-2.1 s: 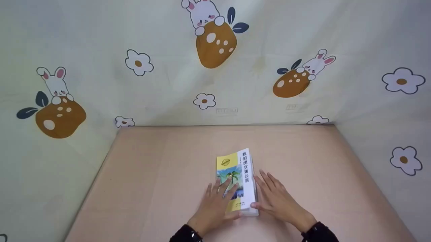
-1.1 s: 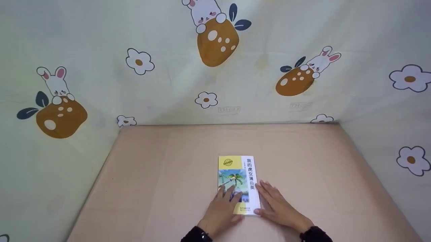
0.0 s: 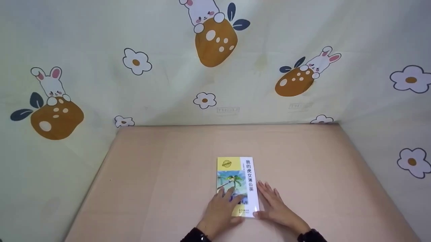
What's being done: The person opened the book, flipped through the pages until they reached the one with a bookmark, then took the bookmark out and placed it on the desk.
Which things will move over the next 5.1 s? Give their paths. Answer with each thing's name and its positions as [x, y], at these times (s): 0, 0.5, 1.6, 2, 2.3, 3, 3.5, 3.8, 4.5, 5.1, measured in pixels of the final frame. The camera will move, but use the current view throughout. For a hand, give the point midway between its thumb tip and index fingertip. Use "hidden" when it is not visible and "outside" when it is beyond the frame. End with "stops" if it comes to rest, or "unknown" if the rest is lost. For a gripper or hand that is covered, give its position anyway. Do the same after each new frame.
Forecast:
paperback book with yellow and white cover: [237, 187] [237, 186] [237, 185] [237, 184] [236, 184] [235, 186] [228, 185] [227, 185] [224, 185] [223, 186]
left hand: [241, 209] [241, 207] [238, 205] [238, 204] [235, 199] [215, 200] [205, 198] [208, 197] [217, 194] [234, 202]

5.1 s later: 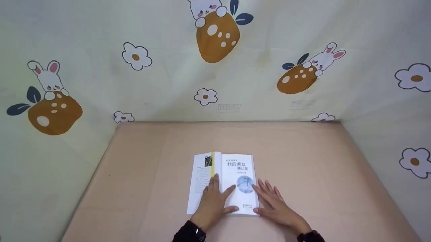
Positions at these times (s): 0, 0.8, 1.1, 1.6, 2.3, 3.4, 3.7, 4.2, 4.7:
left hand: [234, 200] [235, 201] [235, 202] [236, 202] [233, 204] [220, 189] [214, 187] [202, 189] [190, 199]

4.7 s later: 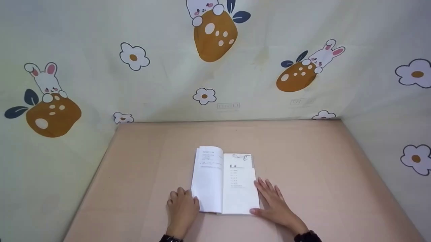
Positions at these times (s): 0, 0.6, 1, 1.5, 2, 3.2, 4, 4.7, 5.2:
left hand: [191, 199] [187, 198] [201, 190] [214, 194] [220, 191] [236, 204] [234, 203] [226, 192] [216, 190]

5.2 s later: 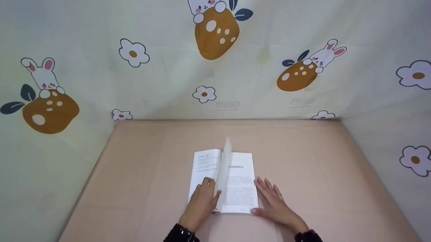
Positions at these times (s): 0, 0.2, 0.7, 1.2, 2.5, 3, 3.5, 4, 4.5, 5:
left hand: [215, 189] [211, 190] [203, 196] [192, 203] [211, 193] [212, 190] [224, 193] [231, 201] stops

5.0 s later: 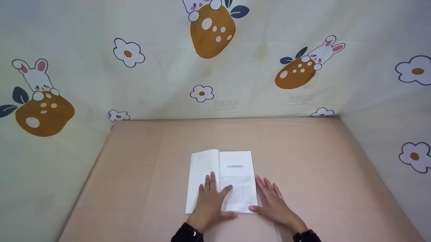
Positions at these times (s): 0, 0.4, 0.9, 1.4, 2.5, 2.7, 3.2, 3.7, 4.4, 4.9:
left hand: [231, 202] [231, 203] [229, 202] [226, 199] [208, 193] [205, 193] [195, 197] [192, 197] [190, 196] [204, 189]

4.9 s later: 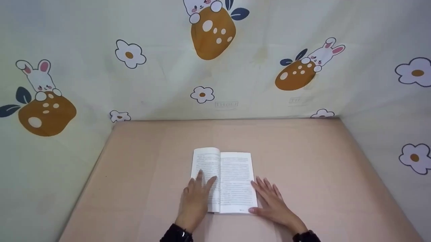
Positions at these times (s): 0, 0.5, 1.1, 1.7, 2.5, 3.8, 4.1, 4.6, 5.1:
left hand: [205, 189] [213, 198] [226, 198] [232, 206] [233, 205] [224, 196] [222, 195] [219, 195] [217, 197]

